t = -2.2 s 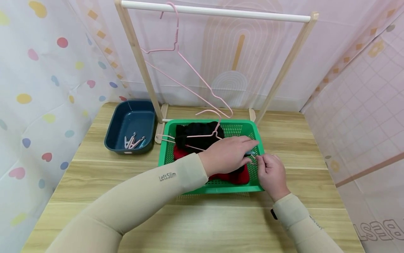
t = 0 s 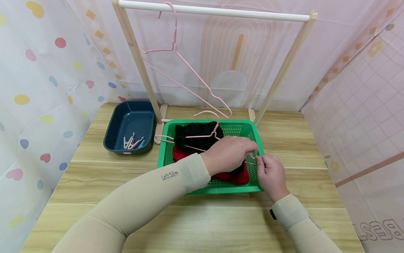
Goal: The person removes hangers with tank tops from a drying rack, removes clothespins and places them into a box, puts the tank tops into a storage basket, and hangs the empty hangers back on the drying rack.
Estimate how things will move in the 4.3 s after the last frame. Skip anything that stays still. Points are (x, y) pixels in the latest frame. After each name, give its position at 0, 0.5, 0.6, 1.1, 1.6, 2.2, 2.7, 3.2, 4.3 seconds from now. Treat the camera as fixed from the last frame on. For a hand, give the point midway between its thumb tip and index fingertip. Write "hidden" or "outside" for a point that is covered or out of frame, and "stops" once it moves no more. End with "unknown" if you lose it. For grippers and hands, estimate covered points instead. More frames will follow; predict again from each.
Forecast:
black tank top: (204, 143) (204, 143) (204, 143) (203, 143) (202, 142) (223, 161) (221, 153) (215, 152) (215, 151)
light blue clothespin: hidden hidden hidden (250, 149) (248, 149) (232, 149) (211, 147) (181, 138) (131, 134)
left hand: (240, 155) (241, 153) (242, 152) (243, 150) (241, 151) (226, 151) (207, 148) (180, 138) (125, 131)

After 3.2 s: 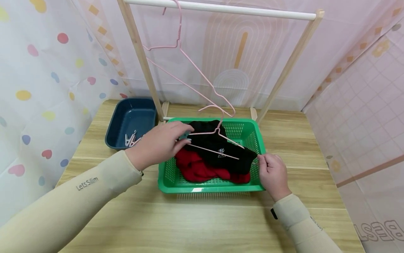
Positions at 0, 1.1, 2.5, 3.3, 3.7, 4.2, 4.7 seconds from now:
light blue clothespin: (184, 136) (133, 132) hidden hidden hidden hidden (124, 140)
left hand: (183, 136) (127, 128) (118, 139) (121, 133) (135, 124) (153, 121) (168, 131)

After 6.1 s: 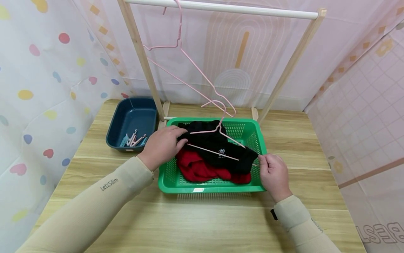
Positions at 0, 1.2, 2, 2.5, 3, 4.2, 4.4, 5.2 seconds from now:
black tank top: (217, 150) (215, 149) (210, 148) stops
left hand: (178, 136) (171, 135) (160, 131) (157, 130) (155, 130) (153, 128) (152, 129) (160, 126)

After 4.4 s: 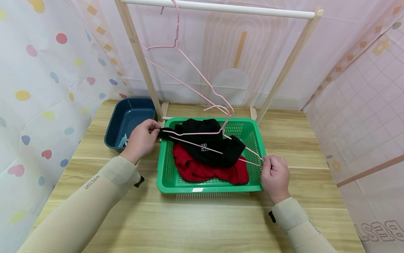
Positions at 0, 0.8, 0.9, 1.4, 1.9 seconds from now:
left hand: (151, 130) (159, 126) (160, 127) (155, 124) (155, 124)

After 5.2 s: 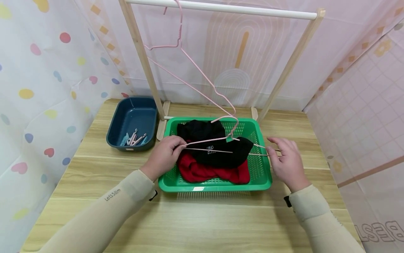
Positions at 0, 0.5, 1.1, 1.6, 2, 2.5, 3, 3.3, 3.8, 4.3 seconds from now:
pink wire hanger: (225, 144) (226, 144) (226, 144) (225, 143) (222, 142) (220, 141) (219, 140) (219, 140) (218, 140) (214, 139)
left hand: (178, 146) (178, 146) (177, 145) (175, 143) (172, 142) (170, 142) (169, 141) (168, 141) (166, 140) (162, 140)
right hand: (257, 142) (234, 141) (233, 142) (235, 142) (236, 142) (239, 142) (241, 142) (243, 143) (246, 144) (248, 145)

